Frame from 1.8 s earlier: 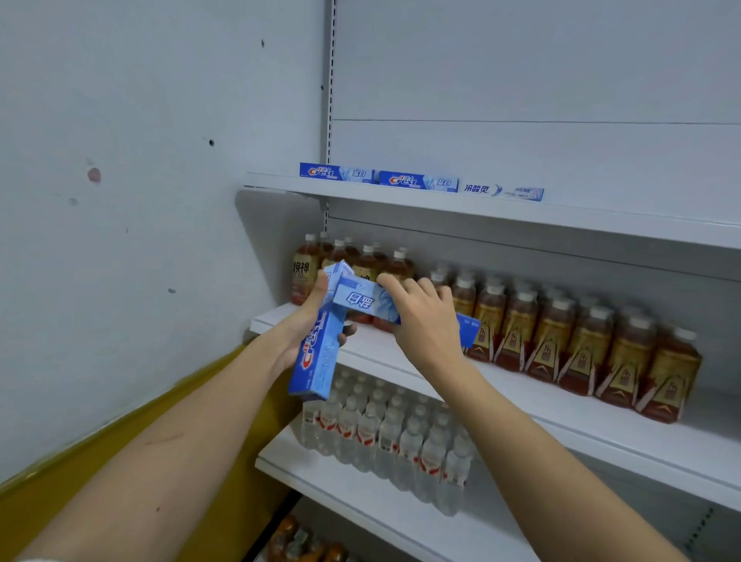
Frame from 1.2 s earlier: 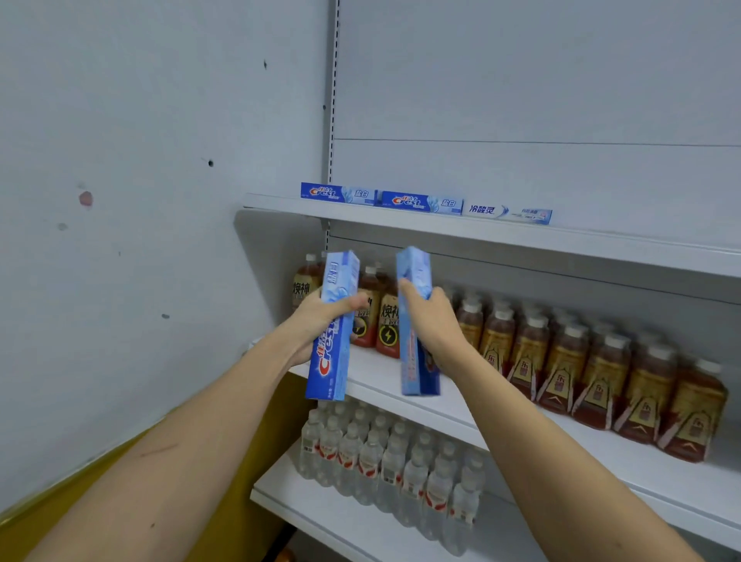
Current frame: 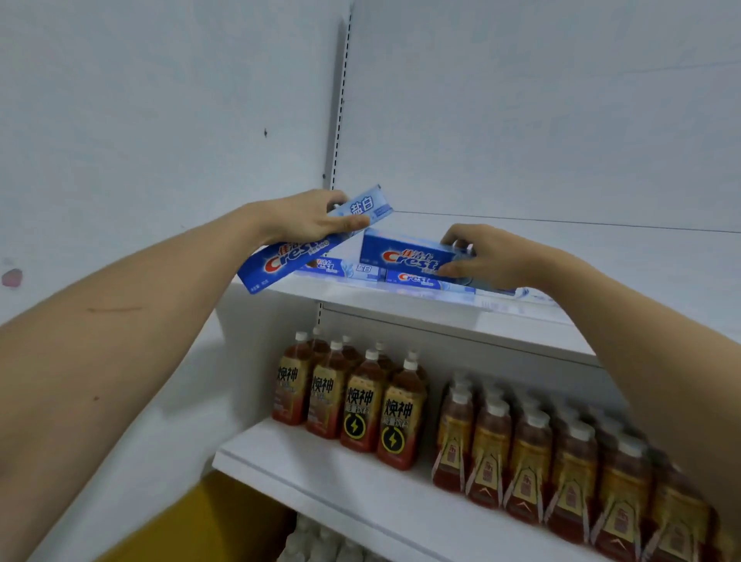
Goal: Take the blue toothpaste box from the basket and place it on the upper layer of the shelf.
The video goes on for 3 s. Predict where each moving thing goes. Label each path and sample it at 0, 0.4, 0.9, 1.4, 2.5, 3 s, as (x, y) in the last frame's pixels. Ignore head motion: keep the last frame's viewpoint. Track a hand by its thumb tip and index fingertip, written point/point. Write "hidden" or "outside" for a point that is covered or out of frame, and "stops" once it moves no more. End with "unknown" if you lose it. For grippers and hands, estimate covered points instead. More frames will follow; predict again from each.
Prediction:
blue Crest toothpaste box: (315, 240) (315, 251) (333, 266) (332, 267) (324, 286) hidden
blue Crest toothpaste box: (434, 260) (435, 260) (431, 281) (429, 280) (435, 303) hidden
left hand: (366, 224)/(350, 221) (347, 246)/(344, 240) (355, 270)/(360, 262) (355, 271)/(360, 261) (367, 354)/(390, 351) outside
right hand: (439, 267)/(441, 251) (432, 264)/(435, 251) (428, 282)/(432, 271) (426, 268)/(434, 258) (470, 366)/(438, 362) outside

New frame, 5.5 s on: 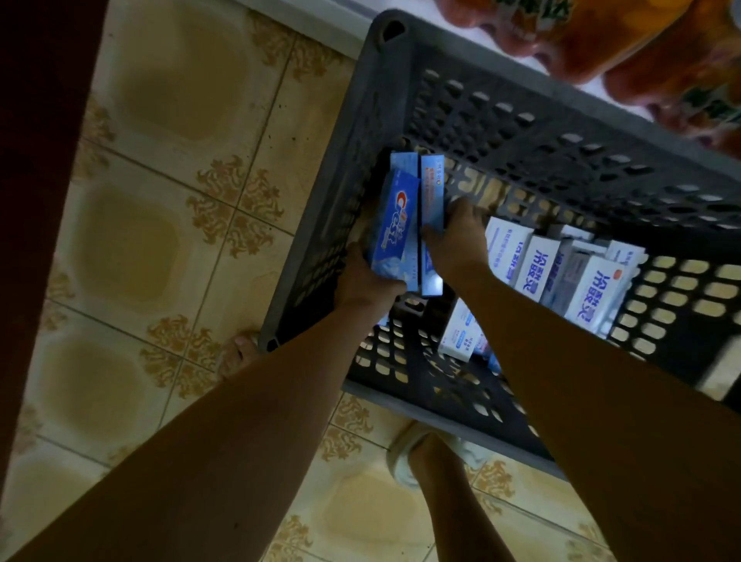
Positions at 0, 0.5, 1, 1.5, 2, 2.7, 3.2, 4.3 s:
blue Crest toothpaste box: (396, 222) (392, 243) (406, 243) hidden hidden hidden hidden hidden
blue Crest toothpaste box: (432, 224) (454, 222) (462, 240) (619, 299) hidden hidden hidden hidden
left hand: (412, 283)/(377, 252) (375, 231)/(396, 249) (398, 224)/(409, 244) (560, 161)/(505, 210) unknown
right hand: (430, 225)/(447, 213) (457, 218)/(455, 214) (476, 259)/(476, 252) (688, 237)/(592, 274) unknown

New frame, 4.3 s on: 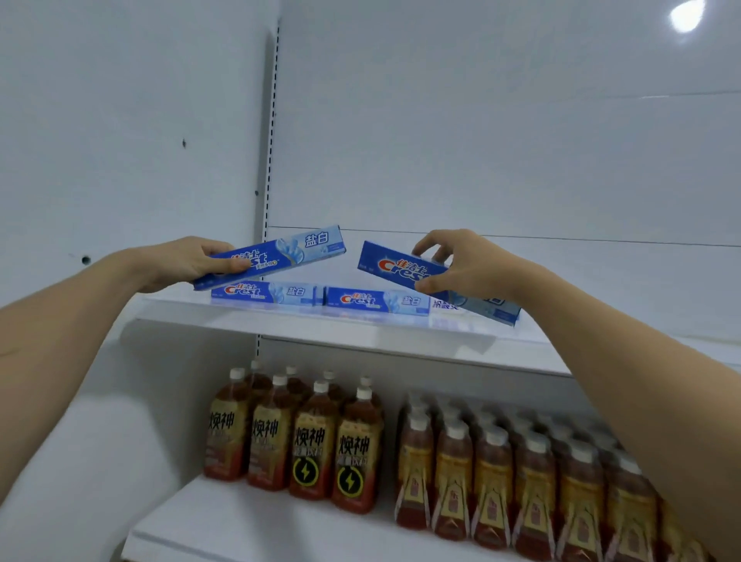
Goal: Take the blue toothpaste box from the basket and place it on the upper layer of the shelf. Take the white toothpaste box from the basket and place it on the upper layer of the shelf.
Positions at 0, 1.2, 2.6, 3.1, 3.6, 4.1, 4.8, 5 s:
blue Crest toothpaste box: (270, 257) (250, 290) (229, 315) hidden hidden hidden hidden hidden
blue Crest toothpaste box: (440, 283) (378, 302) (379, 329) hidden hidden hidden hidden hidden
left hand: (252, 266)/(249, 276) (277, 292)/(278, 284) (289, 506)/(317, 493) outside outside outside outside outside
right hand: (411, 283)/(412, 255) (367, 294)/(371, 280) (401, 501)/(375, 488) outside outside outside outside outside

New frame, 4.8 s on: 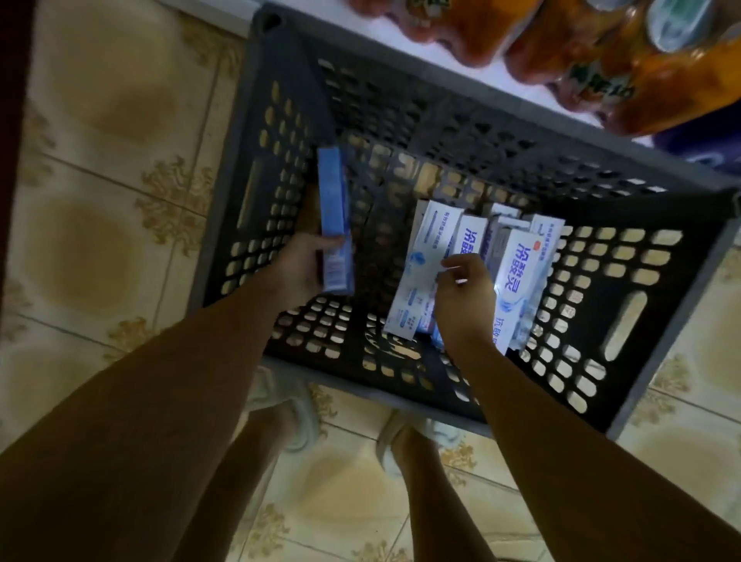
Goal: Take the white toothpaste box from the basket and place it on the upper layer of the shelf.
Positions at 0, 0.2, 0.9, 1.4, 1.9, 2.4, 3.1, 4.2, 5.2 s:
blue Crest toothpaste box: (335, 220) (326, 238) (342, 249) (370, 247) (348, 235) hidden hidden hidden hidden
white toothpaste box: (423, 269) (423, 269) (413, 263) (413, 265) (386, 253) (481, 185) hidden hidden hidden
left hand: (337, 239)/(347, 242) (327, 222)/(348, 263) (353, 254)/(354, 262) (406, 255)/(383, 240) (384, 249)/(389, 253) unknown
right hand: (447, 271)/(440, 262) (403, 234)/(398, 237) (394, 271)/(415, 276) (407, 273)/(414, 273) (430, 238)/(409, 244) unknown

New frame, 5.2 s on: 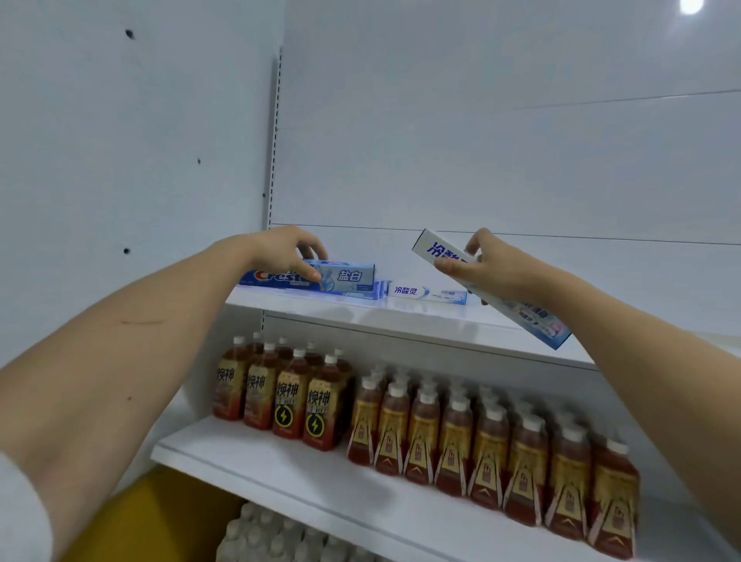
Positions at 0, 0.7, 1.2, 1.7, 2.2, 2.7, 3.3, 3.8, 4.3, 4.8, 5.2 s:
blue Crest toothpaste box: (307, 277) (315, 285) (318, 287) (314, 285) (314, 285) (314, 285) (314, 285) hidden hidden hidden hidden
white toothpaste box: (492, 290) (469, 291) (504, 286) (509, 300) (508, 301) (528, 308) (528, 308) hidden hidden hidden hidden
left hand: (321, 277)/(327, 264) (323, 284)/(330, 276) (340, 289)/(343, 279) (438, 276)/(426, 276) (420, 273)/(411, 274) (427, 264)/(412, 266) (361, 310)/(361, 318) outside outside outside outside
right hand: (437, 261)/(465, 260) (439, 295)/(451, 278) (489, 287)/(490, 279) (499, 304)/(499, 297) (516, 300)/(493, 296) (482, 285)/(471, 275) (408, 302)/(390, 305) outside outside outside outside

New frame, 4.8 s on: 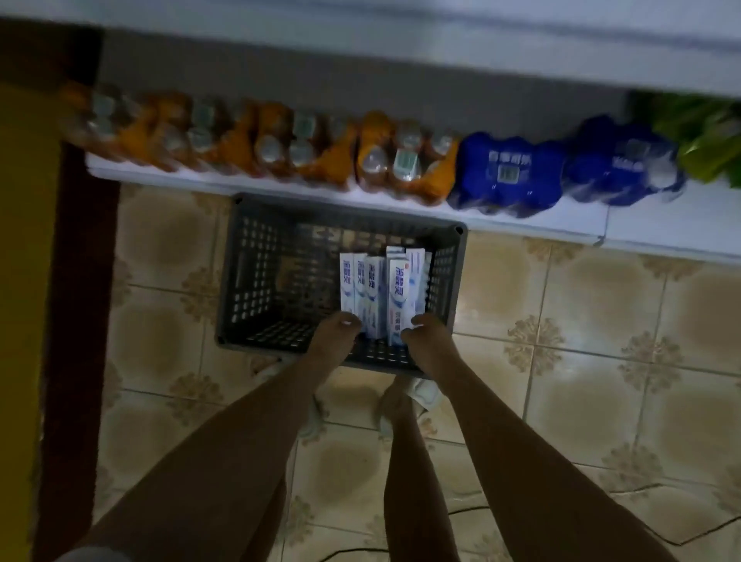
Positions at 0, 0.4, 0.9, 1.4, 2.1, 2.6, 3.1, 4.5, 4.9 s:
white toothpaste box: (374, 297) (373, 295) (373, 293) (364, 298) (303, 291) outside hidden hidden hidden
white toothpaste box: (398, 301) (397, 299) (397, 300) (390, 302) (365, 292) (178, 267) hidden hidden hidden
left hand: (359, 329)/(362, 329) (377, 303)/(362, 291) (382, 296)/(367, 287) (379, 306)/(361, 288) (322, 291)/(337, 276) unknown
right hand: (403, 331)/(408, 323) (390, 301)/(411, 294) (392, 298)/(404, 298) (378, 300)/(400, 289) (335, 292)/(352, 268) outside/(80, 168) unknown

